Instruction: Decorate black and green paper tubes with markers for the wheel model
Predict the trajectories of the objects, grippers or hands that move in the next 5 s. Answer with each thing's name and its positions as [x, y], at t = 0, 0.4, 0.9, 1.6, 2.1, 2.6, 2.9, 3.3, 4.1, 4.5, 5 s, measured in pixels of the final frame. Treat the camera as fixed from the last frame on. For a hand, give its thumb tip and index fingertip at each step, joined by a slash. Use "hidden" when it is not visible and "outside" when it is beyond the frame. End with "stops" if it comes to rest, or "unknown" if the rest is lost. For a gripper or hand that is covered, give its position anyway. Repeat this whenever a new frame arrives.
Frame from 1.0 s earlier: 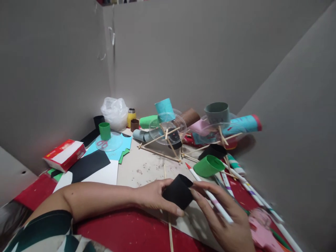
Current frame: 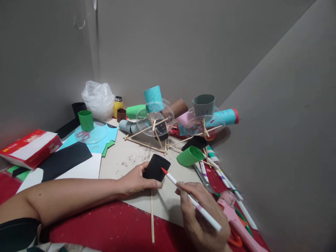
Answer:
white marker with red tip: [191, 199] [185, 197] [185, 194] [178, 196] [183, 195] [185, 195] [186, 195] stops
right hand: [183, 195]/[177, 186] [179, 192]/[172, 185] [179, 191]/[172, 183] [174, 194]/[167, 188] [177, 192]/[172, 186] [178, 191]/[174, 186] [178, 192]/[175, 187] stops

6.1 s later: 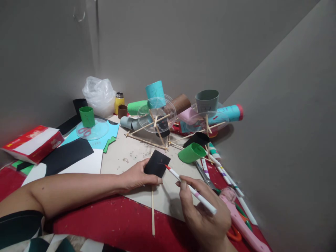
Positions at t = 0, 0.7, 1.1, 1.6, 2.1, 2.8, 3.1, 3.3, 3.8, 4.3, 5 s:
white marker with red tip: [191, 189] [187, 191] [180, 195] [188, 192] [187, 193] [190, 192] [190, 196] [196, 194] [198, 187] [194, 184] [199, 186]
left hand: [165, 183]/[161, 169] [164, 182]/[160, 170] [163, 183]/[160, 171] [166, 182]/[160, 170] [163, 186]/[159, 169] [162, 187]/[160, 170] [162, 187]/[160, 169] [161, 186]/[161, 166] [162, 181]/[161, 164] [161, 182]/[162, 165] [158, 181]/[162, 166]
right hand: [183, 185]/[180, 180] [179, 187]/[175, 183] [174, 191]/[170, 186] [180, 187]/[176, 183] [179, 188]/[175, 186] [182, 186]/[178, 184] [182, 190]/[177, 190] [187, 188]/[184, 185] [189, 183]/[187, 178] [186, 182]/[183, 176] [189, 182]/[188, 179]

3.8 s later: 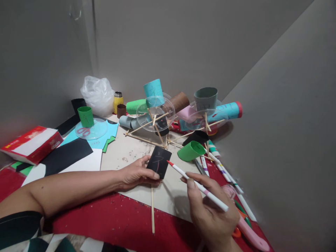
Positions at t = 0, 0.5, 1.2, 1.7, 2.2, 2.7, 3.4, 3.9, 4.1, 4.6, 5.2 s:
black paper tube: [159, 162] [160, 164] [160, 163] [160, 164] [161, 162] [169, 173] [168, 179] [163, 166] [161, 164] stops
white marker with red tip: [197, 185] [193, 182] [198, 184] [194, 184] [202, 185] [200, 168] [193, 172] [211, 182] [204, 194] [189, 188] [191, 188]
left hand: [162, 180]/[160, 162] [160, 181]/[161, 163] [157, 180]/[161, 164] [157, 180]/[162, 165] [156, 178]/[162, 164] [157, 185]/[168, 180] [164, 201]/[169, 172] [164, 185]/[163, 167] [163, 182]/[162, 169] stops
right hand: [188, 181]/[185, 176] [185, 180]/[182, 174] [188, 180]/[186, 177] [185, 180]/[184, 178] [191, 180]/[189, 178] [192, 168]/[188, 157] [185, 171]/[181, 161] [199, 178]/[198, 168] [193, 188]/[193, 181] [182, 186]/[178, 180] [185, 184]/[180, 181]

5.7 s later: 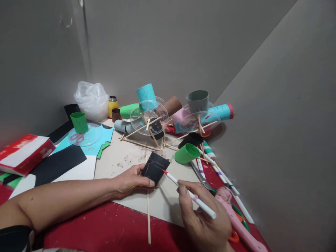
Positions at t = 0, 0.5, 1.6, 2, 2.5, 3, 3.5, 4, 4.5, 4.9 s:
white marker with red tip: [189, 193] [192, 198] [176, 200] [179, 196] [185, 195] [188, 194] [189, 200] [181, 199] [187, 197] [185, 196]
left hand: [158, 187]/[158, 174] [158, 183]/[157, 173] [158, 187]/[157, 173] [159, 187]/[157, 174] [159, 184]/[156, 175] [158, 180]/[157, 172] [157, 179]/[155, 173] [160, 184]/[156, 174] [158, 181]/[155, 173] [159, 182]/[156, 174]
right hand: [181, 189]/[177, 187] [184, 193]/[182, 186] [173, 195]/[166, 194] [175, 193]/[169, 188] [180, 190]/[174, 188] [182, 188]/[177, 187] [183, 193]/[177, 194] [176, 195]/[170, 192] [182, 191]/[176, 192] [180, 192]/[175, 188]

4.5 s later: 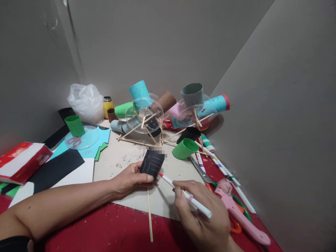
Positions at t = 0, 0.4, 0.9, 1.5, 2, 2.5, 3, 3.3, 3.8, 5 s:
black paper tube: [152, 164] [153, 164] [153, 164] [154, 165] [153, 162] [159, 171] [162, 170] [163, 169] [161, 168] [153, 167]
white marker with red tip: [185, 194] [183, 193] [182, 198] [184, 197] [188, 194] [201, 173] [189, 170] [190, 171] [189, 170] [200, 179]
left hand: [156, 180]/[153, 172] [157, 180]/[154, 172] [157, 182]/[155, 173] [158, 183]/[156, 173] [155, 177]/[153, 169] [150, 177]/[158, 179] [150, 175]/[160, 174] [158, 191]/[154, 158] [153, 180]/[157, 164] [148, 176]/[156, 167]
right hand: [179, 188]/[173, 189] [178, 189]/[171, 186] [177, 192]/[170, 191] [179, 191]/[172, 192] [181, 187]/[177, 192] [191, 176]/[189, 164] [177, 166]/[176, 164] [179, 168]/[178, 164] [178, 170]/[178, 163] [187, 177]/[187, 166]

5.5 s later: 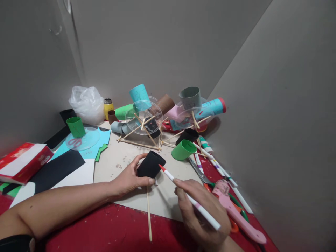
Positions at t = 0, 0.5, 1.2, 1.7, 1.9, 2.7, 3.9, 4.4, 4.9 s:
white marker with red tip: [189, 196] [181, 190] [179, 189] [179, 189] [179, 194] [179, 191] [176, 193] [176, 191] [174, 197]
left hand: [157, 182]/[150, 156] [158, 184]/[151, 157] [157, 184]/[151, 159] [157, 184]/[151, 159] [157, 184]/[151, 159] [157, 181]/[154, 166] stops
right hand: [179, 192]/[175, 181] [175, 188]/[169, 182] [173, 187]/[167, 182] [174, 187]/[168, 181] [173, 191]/[167, 186] [173, 187]/[167, 183] [171, 189]/[164, 186] [171, 187]/[165, 183] [169, 193]/[162, 192]

